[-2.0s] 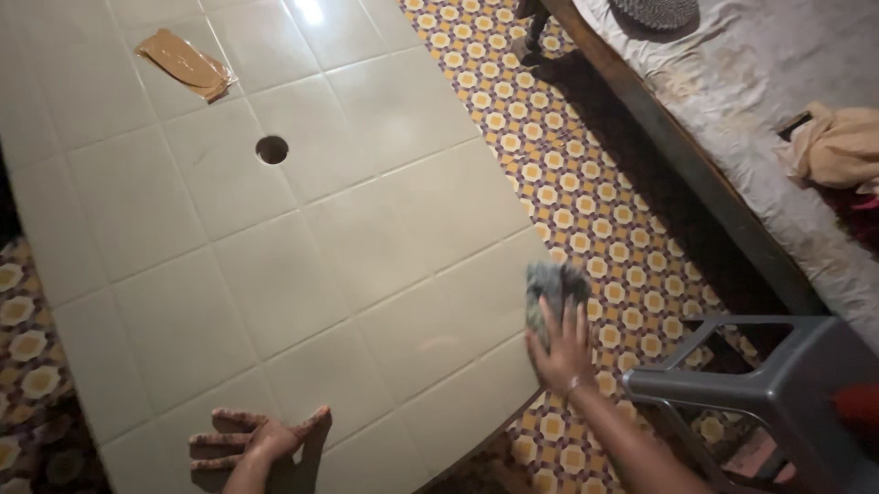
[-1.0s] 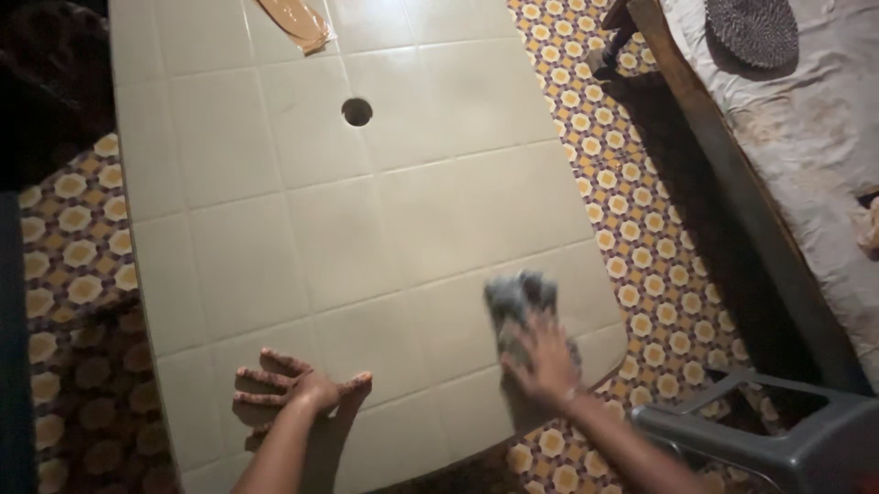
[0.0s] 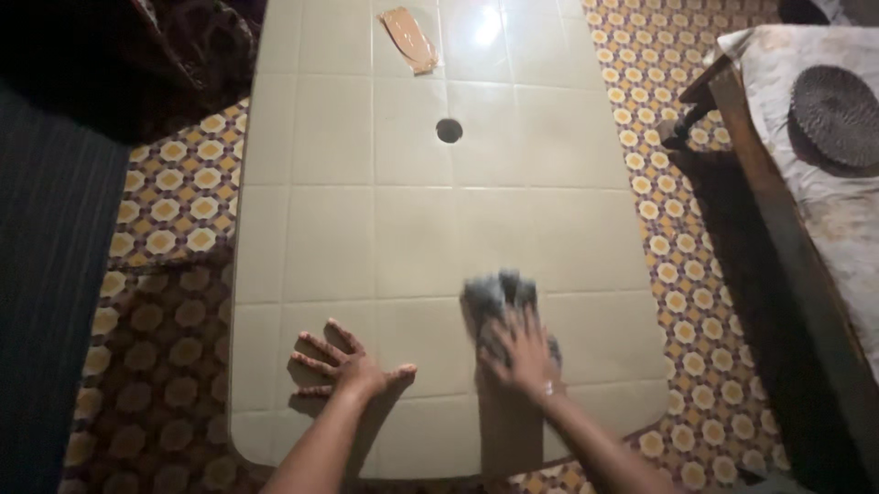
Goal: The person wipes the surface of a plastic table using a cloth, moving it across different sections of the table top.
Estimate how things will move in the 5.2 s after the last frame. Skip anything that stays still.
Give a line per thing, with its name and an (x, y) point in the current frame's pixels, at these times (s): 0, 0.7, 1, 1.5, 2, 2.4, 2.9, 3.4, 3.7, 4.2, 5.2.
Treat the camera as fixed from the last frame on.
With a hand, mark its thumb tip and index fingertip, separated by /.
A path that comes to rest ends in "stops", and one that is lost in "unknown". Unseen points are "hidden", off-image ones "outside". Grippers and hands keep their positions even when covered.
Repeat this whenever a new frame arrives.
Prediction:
blue-grey patterned cloth: (504, 310) (456, 233) (441, 200) (408, 367) (351, 212) (328, 315) (302, 262) (285, 246) (269, 335) (353, 425) (348, 418)
left hand: (417, 375)/(330, 324) (376, 376)/(298, 323) (373, 378)/(296, 321) (352, 404)/(303, 325) (301, 439)/(318, 375) (285, 380)/(277, 331) (280, 339)/(274, 316) (256, 345)/(251, 339) (253, 351)/(228, 346) (301, 441)/(269, 400) (201, 363)/(214, 353)
right hand: (486, 360)/(494, 322) (432, 273)/(435, 234) (414, 233)/(420, 197) (387, 412)/(382, 370) (319, 243)/(329, 207) (313, 368)/(306, 320) (285, 311)/(270, 266) (275, 291)/(261, 259) (260, 382)/(247, 352) (361, 489)/(353, 471) (341, 474)/(326, 454)

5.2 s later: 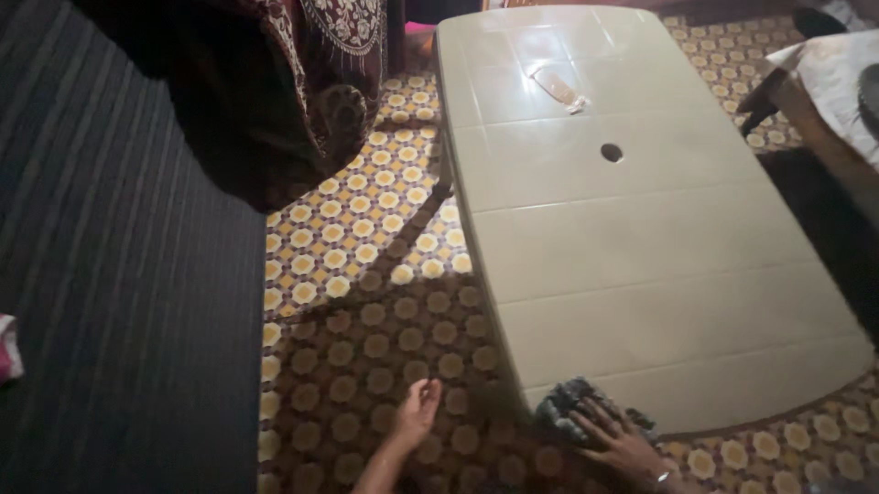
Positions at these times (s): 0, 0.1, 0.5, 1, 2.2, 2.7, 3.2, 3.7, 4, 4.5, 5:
blue-grey patterned cloth: (580, 410) (567, 409) (544, 402) (508, 285) (525, 274) (466, 151) (482, 140) (528, 207) (531, 156) (541, 127) (540, 215)
left hand: (438, 384)/(428, 379) (432, 381)/(422, 375) (421, 371)/(416, 368) (391, 297)/(392, 305) (465, 205)/(456, 214) (420, 167)/(416, 180) (452, 115)/(441, 101) (477, 142)/(495, 106) (471, 144)/(494, 110) (468, 149)/(492, 112) (479, 137)/(492, 113)
right hand: (592, 462)/(572, 446) (577, 461)/(554, 443) (547, 451)/(521, 427) (477, 313)/(483, 293) (496, 298)/(499, 279) (437, 167)/(442, 151) (452, 156)/(461, 143) (490, 207)/(506, 199) (494, 158)/(509, 153) (505, 133)/(521, 120) (499, 225)/(519, 206)

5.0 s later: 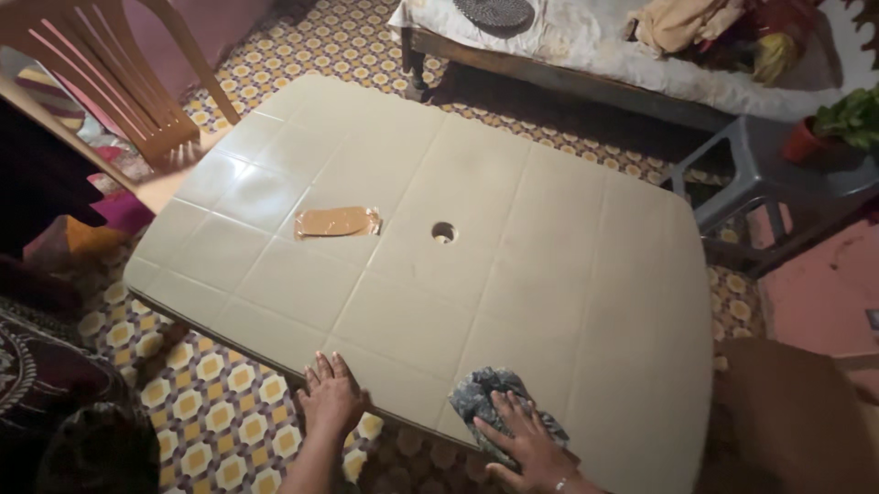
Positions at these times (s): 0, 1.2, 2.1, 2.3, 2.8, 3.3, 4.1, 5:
blue-grey patterned cloth: (500, 408) (462, 274) (394, 240) (372, 308) (370, 353) (386, 317) (386, 312) (340, 330)
left hand: (353, 389)/(334, 351) (327, 356)/(314, 296) (334, 372)/(327, 314) (344, 349)/(329, 310) (347, 335)/(328, 300) (342, 324)/(325, 297) (400, 355)/(414, 317) (343, 385)/(361, 338)
right hand: (487, 465)/(474, 421) (422, 301)/(445, 273) (365, 272)/(373, 244) (345, 343)/(349, 312) (348, 386)/(346, 369) (403, 313)/(405, 304) (440, 368)/(482, 339) (443, 373)/(483, 340)

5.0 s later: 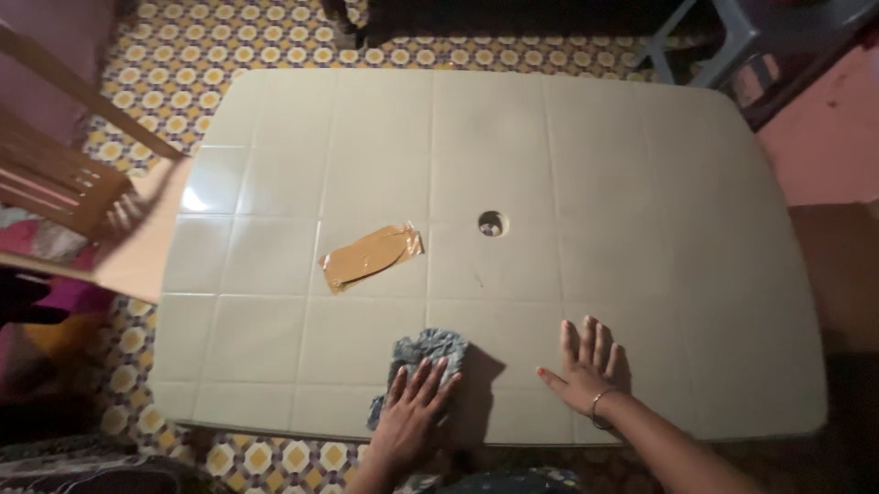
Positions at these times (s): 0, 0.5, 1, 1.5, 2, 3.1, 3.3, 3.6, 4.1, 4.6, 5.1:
blue-grey patterned cloth: (423, 368) (446, 312) (443, 246) (488, 359) (533, 354) (593, 320) (604, 339) (602, 271) (592, 206) (578, 329) (568, 259)
left hand: (450, 426)/(452, 370) (482, 331)/(460, 291) (474, 266)/(456, 229) (516, 394)/(499, 344) (582, 371)/(550, 326) (641, 354)/(609, 299) (653, 368)/(620, 312) (649, 279)/(608, 239) (641, 214)/(608, 174) (618, 349)/(591, 299) (603, 263)/(580, 227)
right hand: (539, 371)/(568, 322) (541, 398)/(572, 325) (551, 403)/(559, 338) (570, 383)/(581, 328) (676, 290)/(684, 246) (689, 280)/(694, 238) (692, 277)/(694, 238) (686, 273)/(689, 234) (688, 274)/(678, 241) (684, 276)/(686, 237) (688, 275)/(692, 236)

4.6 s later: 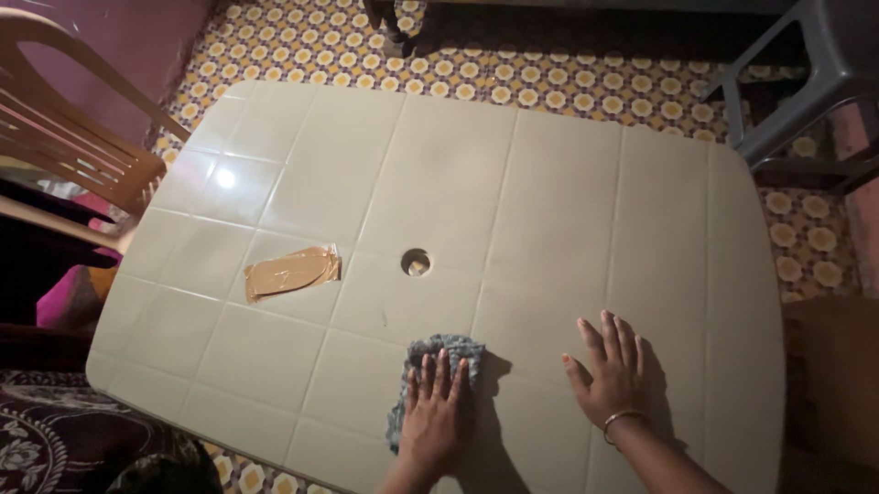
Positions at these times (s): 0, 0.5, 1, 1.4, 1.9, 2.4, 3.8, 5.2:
blue-grey patterned cloth: (438, 381) (462, 306) (469, 265) (438, 419) (409, 459) (348, 332) (436, 361) (551, 409)
left hand: (472, 413)/(462, 355) (499, 319)/(485, 276) (507, 284)/(495, 234) (473, 445)/(460, 390) (455, 472)/(426, 425) (395, 312)/(347, 297) (320, 443)/(266, 370) (318, 451)/(264, 361)
right hand: (570, 358)/(588, 317) (570, 360)/(590, 319) (570, 358)/(590, 318) (568, 371)/(588, 335) (518, 426)/(537, 384) (514, 418)/(531, 377) (418, 392)/(431, 347) (516, 429)/(545, 404)

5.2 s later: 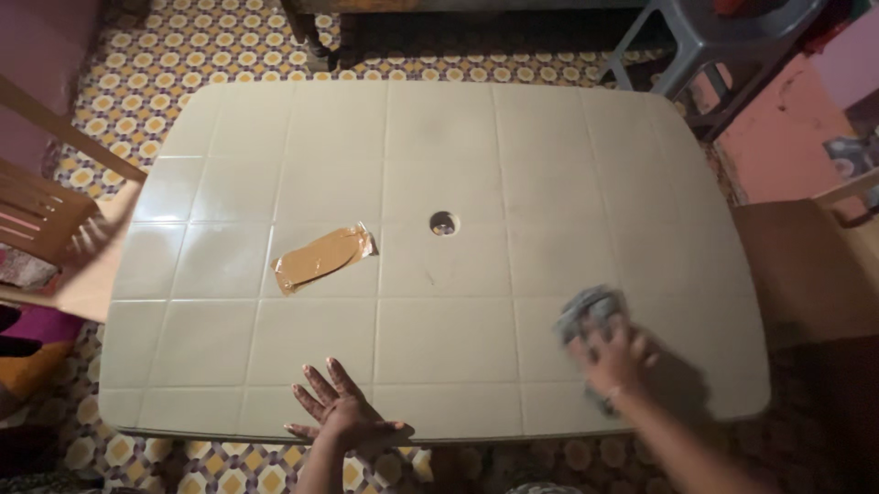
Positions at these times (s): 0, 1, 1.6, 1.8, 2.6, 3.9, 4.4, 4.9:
blue-grey patterned cloth: (593, 327) (531, 395) (473, 297) (399, 344) (659, 335) (697, 265) (516, 285) (645, 244)
left hand: (406, 429)/(325, 362) (400, 406)/(324, 365) (392, 403)/(324, 369) (366, 403)/(339, 364) (502, 374)/(456, 318) (527, 336)/(472, 283) (521, 357)/(480, 285) (533, 346)/(460, 287)
right hand: (571, 353)/(586, 327) (527, 422)/(520, 387) (457, 321)/(467, 286) (396, 383)/(393, 340) (655, 366)/(656, 362) (673, 275)/(688, 250) (520, 315)/(510, 280) (631, 264)/(639, 234)

